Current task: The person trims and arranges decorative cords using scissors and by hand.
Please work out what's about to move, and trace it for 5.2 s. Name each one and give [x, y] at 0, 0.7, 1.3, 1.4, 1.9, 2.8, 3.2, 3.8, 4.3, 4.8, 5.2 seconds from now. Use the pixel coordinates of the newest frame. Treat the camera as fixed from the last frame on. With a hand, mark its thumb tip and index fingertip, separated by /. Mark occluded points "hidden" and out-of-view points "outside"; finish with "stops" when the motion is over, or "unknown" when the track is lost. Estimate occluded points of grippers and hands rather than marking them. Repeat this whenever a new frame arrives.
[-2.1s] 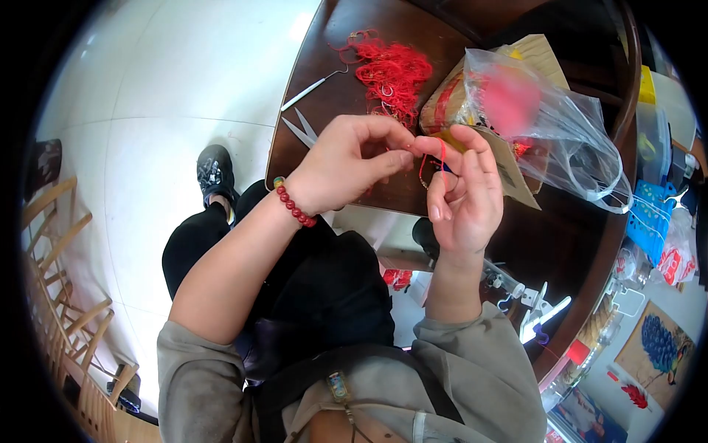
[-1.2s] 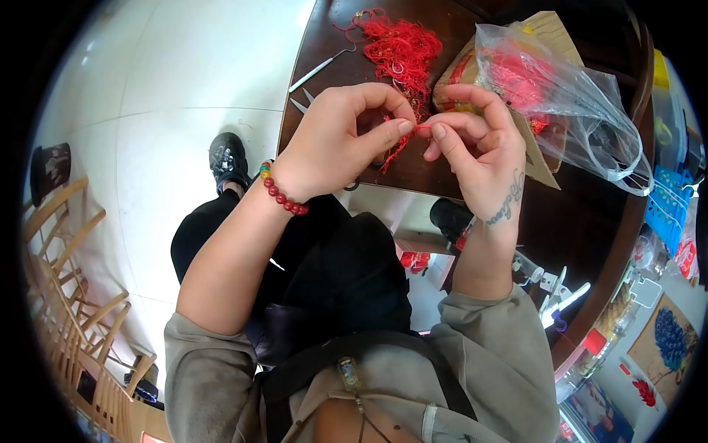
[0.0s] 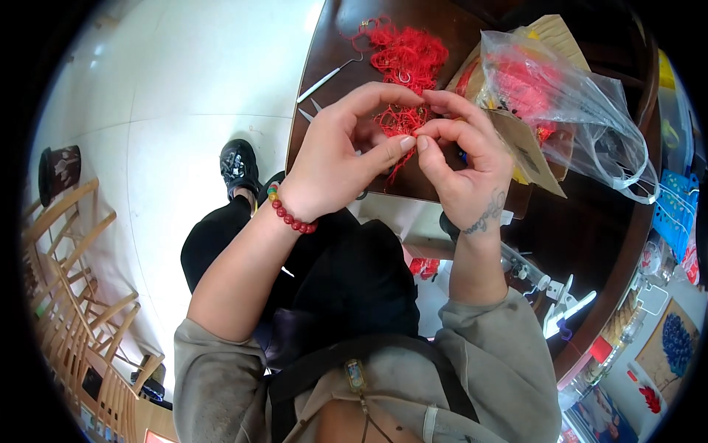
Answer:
black-handled scissors: [319, 122] [357, 152] [371, 154] [379, 151] [463, 125] [468, 109] [439, 108] [398, 139] [400, 139] [399, 137] [400, 133]
small red and gold braided cord: [410, 142] [352, 99] [360, 92] [359, 89] [369, 98] [390, 119] [371, 121] [373, 123] [369, 130] [371, 126] [373, 121]
left hand: [411, 136]/[414, 122] [350, 102]/[353, 88] [345, 94]/[356, 85] [346, 90]/[357, 83] [356, 97]/[371, 88] [376, 119]/[381, 110] [366, 111]/[365, 107] [370, 127]/[377, 119] [367, 129]/[371, 131] [368, 127]/[381, 121] [373, 122]/[382, 122]
right hand: [426, 140]/[427, 130] [367, 191]/[378, 158] [384, 180]/[392, 169] [390, 174]/[394, 166] [407, 152]/[422, 135] [393, 118]/[418, 103] [366, 136]/[404, 106] [377, 200]/[415, 147] [384, 186]/[421, 149] [381, 181]/[420, 150] [381, 171]/[421, 144]

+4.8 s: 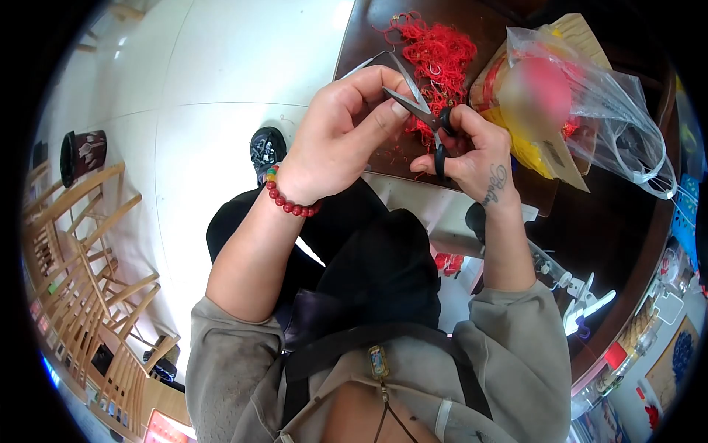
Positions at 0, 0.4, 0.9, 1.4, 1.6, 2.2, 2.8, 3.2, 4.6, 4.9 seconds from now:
black-handled scissors: [431, 121] [432, 118] [497, 107] [501, 86] [498, 84] [497, 84] [521, 116] [494, 108] [435, 104] [426, 125]
small red and gold braided cord: [406, 106] [408, 103] [423, 107] [425, 112] [426, 112] [422, 112] [425, 115] [420, 115] [390, 135] [389, 139]
left hand: [404, 107]/[415, 102] [408, 103]/[417, 104] [416, 101]/[418, 106] [413, 110]/[417, 107] [412, 105]/[416, 104] [400, 101]/[421, 99] [406, 112]/[415, 101] [408, 118]/[411, 108] [402, 91]/[413, 105] [407, 99]/[419, 109]
right hand: [413, 163]/[451, 136] [413, 155]/[452, 131] [424, 118]/[451, 107] [436, 118]/[448, 102] [443, 116]/[446, 102] [449, 108]/[452, 99] [438, 118]/[464, 106] [427, 116]/[451, 109] [393, 167]/[435, 134] [400, 174]/[440, 132]

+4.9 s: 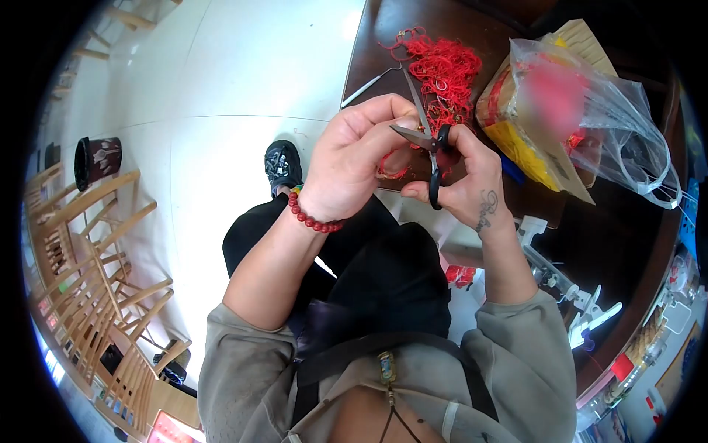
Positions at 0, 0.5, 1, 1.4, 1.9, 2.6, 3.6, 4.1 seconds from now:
black-handled scissors: [430, 144] [428, 141] [439, 129] [427, 138] [430, 136] [426, 137] [429, 131] [426, 130]
small red and gold braided cord: [392, 162] [395, 161] [393, 156] [392, 155] [390, 153] [388, 155] [392, 150] [388, 148]
left hand: [408, 123]/[419, 132] [407, 122]/[421, 129] [401, 118]/[413, 128] [398, 119]/[411, 125] [393, 120]/[411, 122] [393, 111]/[408, 126] [393, 117]/[413, 115] [388, 114]/[406, 114]
right hand: [405, 192]/[444, 150] [402, 186]/[440, 155] [407, 175]/[445, 156] [410, 168]/[448, 143] [418, 156]/[454, 153] [411, 161]/[452, 144] stops

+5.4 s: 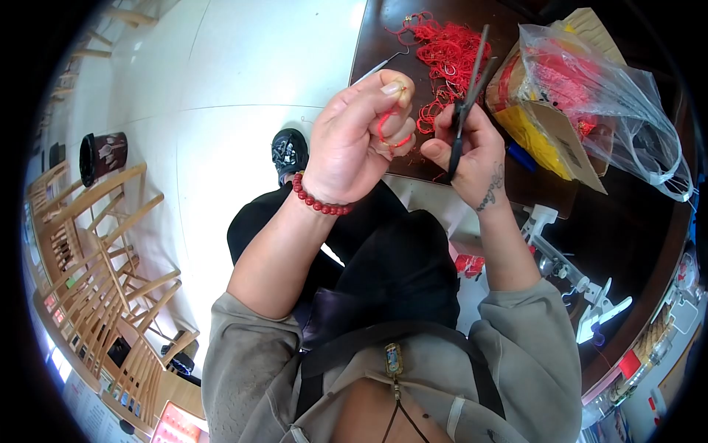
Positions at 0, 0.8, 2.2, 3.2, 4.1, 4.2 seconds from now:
black-handled scissors: [467, 102] [483, 148] [486, 104] [443, 118] [523, 141] [523, 132]
small red and gold braided cord: [393, 124] [392, 117] [433, 111] [415, 110] [437, 114] [441, 119]
left hand: [391, 84]/[404, 99] [385, 76]/[396, 84] [424, 111]/[429, 112] [413, 98]/[425, 104] [429, 114]/[433, 110] [432, 118]/[435, 113]
right hand: [417, 144]/[443, 129] [416, 138]/[439, 126] [438, 133]/[457, 121] [431, 143]/[471, 137] [455, 138]/[485, 124] [449, 132]/[481, 121]

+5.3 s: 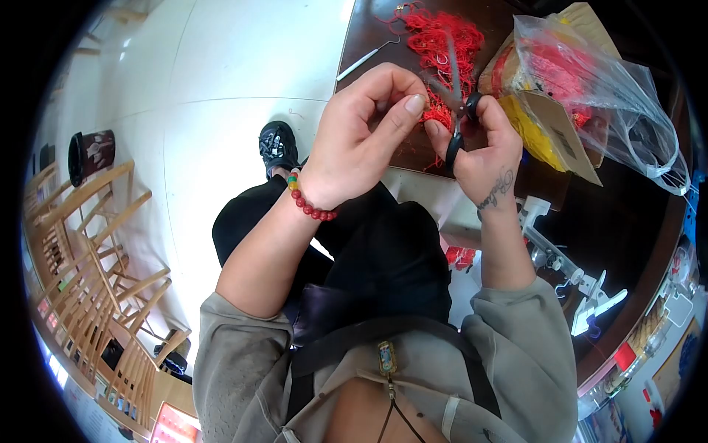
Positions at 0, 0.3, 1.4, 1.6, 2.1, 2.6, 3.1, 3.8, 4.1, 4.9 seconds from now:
black-handled scissors: [458, 107] [443, 115] [443, 111] [443, 111] [440, 107] [437, 108] [440, 107] [443, 106] [443, 107] [437, 107]
small red and gold braided cord: [425, 100] [412, 104] [410, 102] [411, 102] [408, 99] [410, 96] [411, 96] [410, 96] [408, 97] [404, 98]
left hand: [421, 101]/[422, 101] [410, 106]/[413, 96] [407, 106]/[414, 95] [404, 105]/[413, 98] [408, 99]/[410, 99] [408, 100]/[414, 95] [402, 101]/[410, 96] stops
right hand: [430, 125]/[461, 118] [437, 132]/[466, 127] [430, 134]/[469, 131] [433, 131]/[472, 130] [433, 130]/[470, 126] [430, 131]/[469, 127] [439, 132]/[471, 124] [438, 128]/[477, 120] [436, 129]/[477, 120] [443, 133]/[468, 129]

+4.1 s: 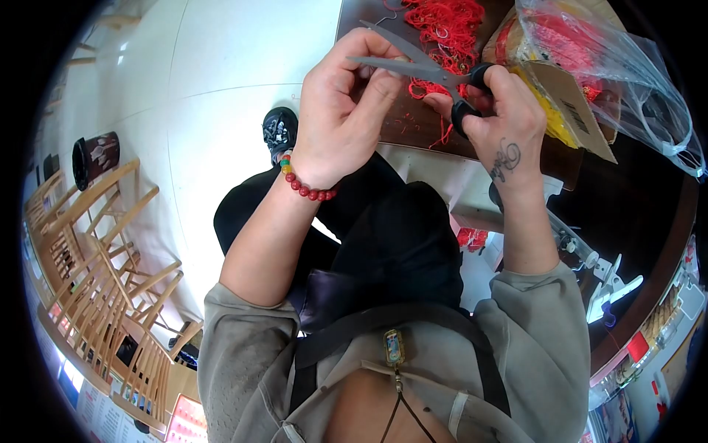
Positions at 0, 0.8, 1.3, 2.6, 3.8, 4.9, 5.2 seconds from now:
black-handled scissors: [444, 78] [437, 79] [437, 78] [529, 63] [573, 190] [521, 290] [548, 267]
small red and gold braided cord: [403, 66] [398, 67] [395, 66] [429, 78] [499, 214] [504, 293] [527, 263]
left hand: [395, 72]/[400, 66] [393, 72]/[404, 67] [397, 70]/[402, 64] [402, 70]/[423, 48] [489, 222]/[500, 202] [497, 301]/[499, 293] [518, 265]/[520, 259]
right hand: [437, 101]/[480, 90] [446, 106]/[472, 100] [428, 110]/[471, 103] [459, 77]/[471, 71] [514, 210]/[528, 200] [507, 291]/[516, 287] [533, 262]/[543, 261]

